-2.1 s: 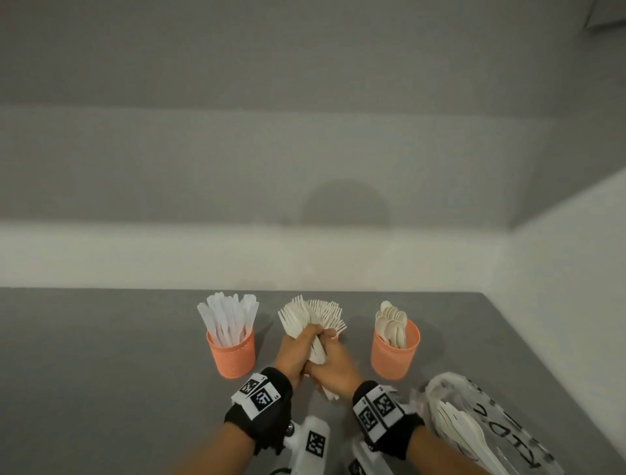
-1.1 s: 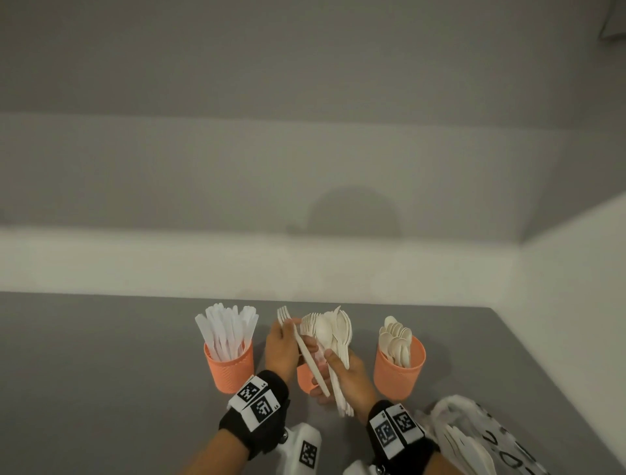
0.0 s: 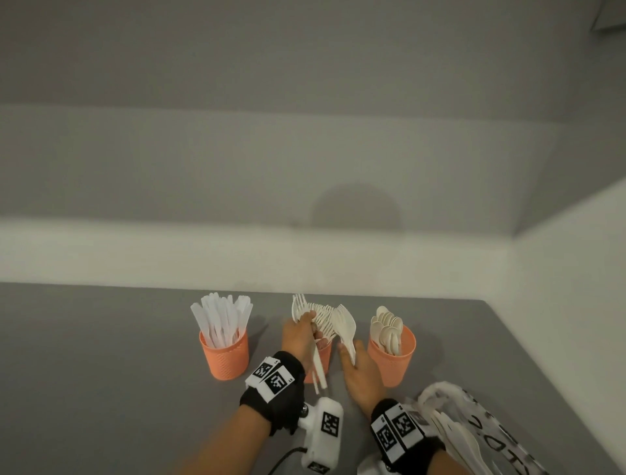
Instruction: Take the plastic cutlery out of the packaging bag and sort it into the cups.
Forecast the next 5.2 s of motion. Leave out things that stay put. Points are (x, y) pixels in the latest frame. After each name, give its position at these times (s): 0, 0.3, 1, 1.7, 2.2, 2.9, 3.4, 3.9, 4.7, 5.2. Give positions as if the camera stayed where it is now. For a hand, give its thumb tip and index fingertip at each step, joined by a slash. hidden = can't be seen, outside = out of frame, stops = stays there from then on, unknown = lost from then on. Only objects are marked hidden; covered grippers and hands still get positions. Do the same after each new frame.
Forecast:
bunch of white plastic spoons and forks: (347, 338) (351, 335) (351, 343) (349, 347) (361, 343) (394, 318) (379, 329) (377, 334) (436, 303) (429, 311)
bunch of white plastic forks: (309, 338) (314, 338) (320, 346) (319, 353) (332, 348) (339, 330) (350, 333) (349, 331) (306, 315) (281, 305)
left hand: (312, 316)/(318, 321) (335, 320)/(331, 326) (328, 322)/(336, 334) (336, 319)/(338, 342) (358, 320)/(348, 347) (345, 306)/(351, 318) (360, 303)/(369, 325) (375, 305)/(372, 323) (313, 284)/(313, 297) (286, 285)/(294, 301)
right hand: (340, 341)/(338, 345) (348, 342)/(347, 333) (326, 353)/(335, 341) (346, 326)/(331, 350) (351, 323)/(341, 351) (392, 300)/(378, 312) (374, 313)/(363, 319) (368, 316)/(363, 333) (428, 308)/(425, 299) (418, 320)/(418, 311)

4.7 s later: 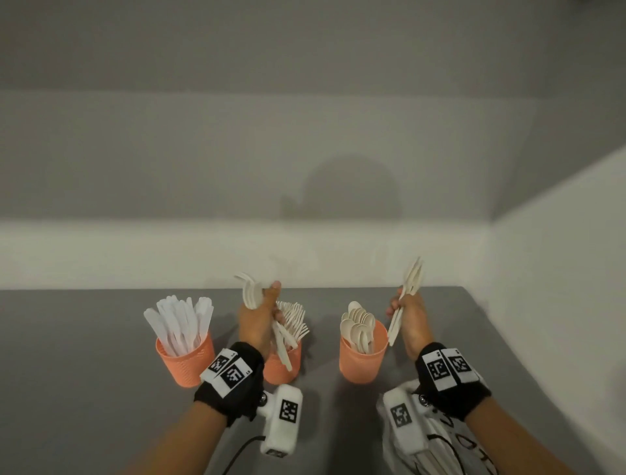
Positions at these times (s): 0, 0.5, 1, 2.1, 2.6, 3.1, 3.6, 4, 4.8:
clear plastic bag with black lettering: (445, 443) (445, 443) (445, 443) (445, 443) outside outside (440, 469) (435, 473) (422, 473)
bunch of white plastic spoons and forks: (406, 299) (401, 305) (380, 324) hidden hidden hidden hidden hidden hidden
bunch of white plastic forks: (266, 318) (241, 308) (264, 321) hidden hidden hidden hidden hidden hidden
left hand: (273, 283)/(273, 299) (245, 286)/(256, 303) (276, 312)/(268, 320) (302, 301)/(277, 274) (414, 400)/(412, 401) (394, 446)/(412, 413) (382, 446)/(384, 413) (377, 447)/(380, 415) (375, 422)/(373, 417)
right hand: (399, 304)/(395, 295) (390, 315)/(389, 306) (373, 318)/(376, 306) (354, 299)/(366, 281) (428, 396)/(426, 414) outside/(434, 438) (401, 463)/(413, 422) (400, 457)/(410, 432) (395, 454)/(396, 438)

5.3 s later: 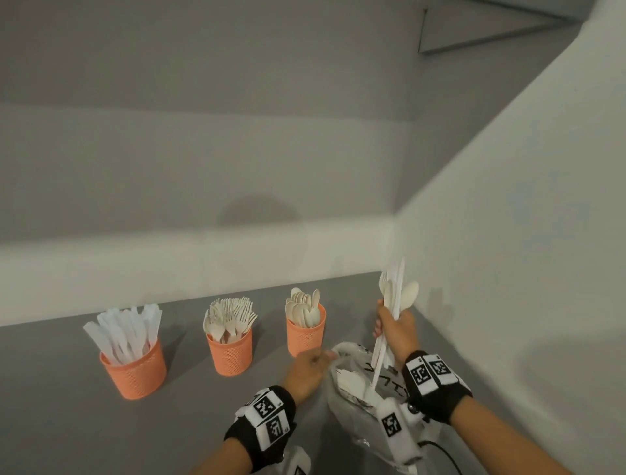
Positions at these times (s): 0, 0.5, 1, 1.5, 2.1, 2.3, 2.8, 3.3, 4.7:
bunch of mixed white plastic cutlery: (389, 318) (289, 311) (233, 318) (215, 333) (214, 328) (219, 329) (220, 329) (216, 325) (216, 325)
left hand: (328, 349)/(337, 358) (251, 336)/(288, 350) (246, 311)/(243, 314) (230, 303)/(233, 317) (229, 299)/(226, 309) (204, 286)/(208, 292) (190, 300)/(193, 306) (195, 306)/(201, 317) (141, 309)/(134, 308)
right hand: (377, 304)/(377, 313) (270, 297)/(270, 314) (223, 322)/(216, 320) (193, 355)/(193, 343) (191, 338)/(192, 348) (196, 323)/(193, 331) (208, 315)/(204, 334) (201, 320)/(196, 329) (201, 323)/(195, 328)

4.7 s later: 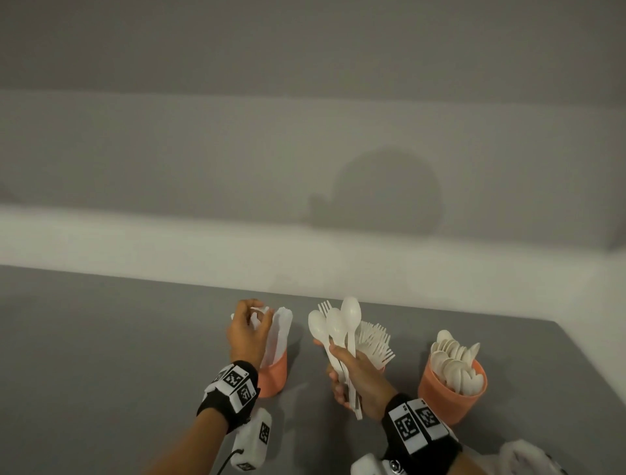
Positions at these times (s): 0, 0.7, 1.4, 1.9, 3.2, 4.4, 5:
clear plastic bag with black lettering: (523, 458) (523, 458) (523, 458) (523, 458) (523, 458) (523, 458) outside
bunch of mixed white plastic cutlery: (342, 351) (355, 351) (402, 369) (432, 387) (494, 350) hidden hidden
left hand: (270, 310)/(264, 308) (320, 320)/(332, 329) (382, 327)/(373, 329) (396, 330)/(407, 347) (357, 333)/(363, 325) (435, 361)/(420, 329) outside/(512, 469)
right hand: (329, 347)/(319, 346) (342, 337)/(332, 354) (382, 365)/(384, 372) (412, 382)/(397, 378) (469, 325)/(471, 341) (486, 333)/(476, 342) outside

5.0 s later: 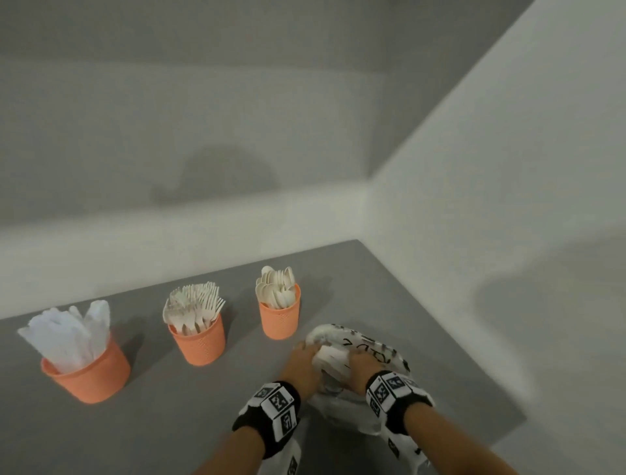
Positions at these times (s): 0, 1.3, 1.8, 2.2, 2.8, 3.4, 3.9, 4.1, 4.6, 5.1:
clear plastic bag with black lettering: (360, 377) (356, 339) stops
bunch of white plastic cutlery, mostly forks: (335, 362) (364, 280) (249, 302) (174, 327) (171, 338) (181, 330) (191, 330) (197, 322) (187, 317) (178, 315)
small bunch of white plastic knives: hidden hidden hidden hidden hidden hidden hidden (189, 321) (165, 325) (7, 301)
left hand: (319, 368)/(325, 343) (313, 322)/(321, 330) (204, 319)/(247, 330) (207, 317)/(197, 311) (174, 300)/(178, 305) (176, 278)/(181, 296) (155, 277)/(174, 281) (156, 276)/(174, 278) (155, 298)/(160, 309) outside
right hand: (338, 373)/(347, 353) (349, 280)/(348, 274) (222, 312)/(226, 314) (172, 339)/(166, 331) (149, 346)/(160, 356) (159, 324)/(168, 346) (183, 307)/(167, 335) (192, 307)/(180, 329) (175, 310)/(164, 327) (164, 312)/(154, 324)

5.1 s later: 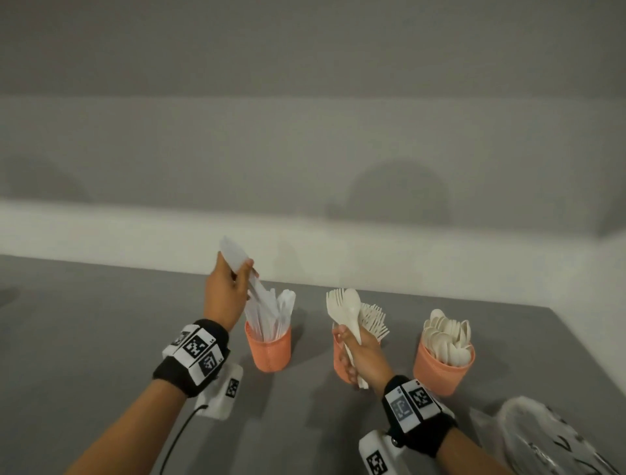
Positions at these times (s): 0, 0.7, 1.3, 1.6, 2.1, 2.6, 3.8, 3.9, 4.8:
bunch of white plastic cutlery, mostly forks: (350, 331) (339, 330) (341, 331) (355, 335) (404, 329) (357, 309) hidden hidden hidden
white plastic spoon: hidden hidden hidden hidden (414, 324) (502, 308) hidden hidden hidden
left hand: (247, 259)/(244, 262) (268, 303)/(265, 276) (288, 293)/(280, 279) (339, 299)/(343, 298) (387, 294)/(391, 288) (350, 279)/(354, 262) (378, 327)/(374, 313) (384, 316)/(369, 298) (390, 316)/(369, 294)
right hand: (340, 323)/(329, 331) (333, 319)/(318, 321) (336, 318)/(319, 323) (360, 315)/(344, 349) (413, 316)/(412, 324) (497, 307)/(506, 300) (445, 320)/(463, 307) (444, 316)/(458, 294) (429, 322)/(439, 301)

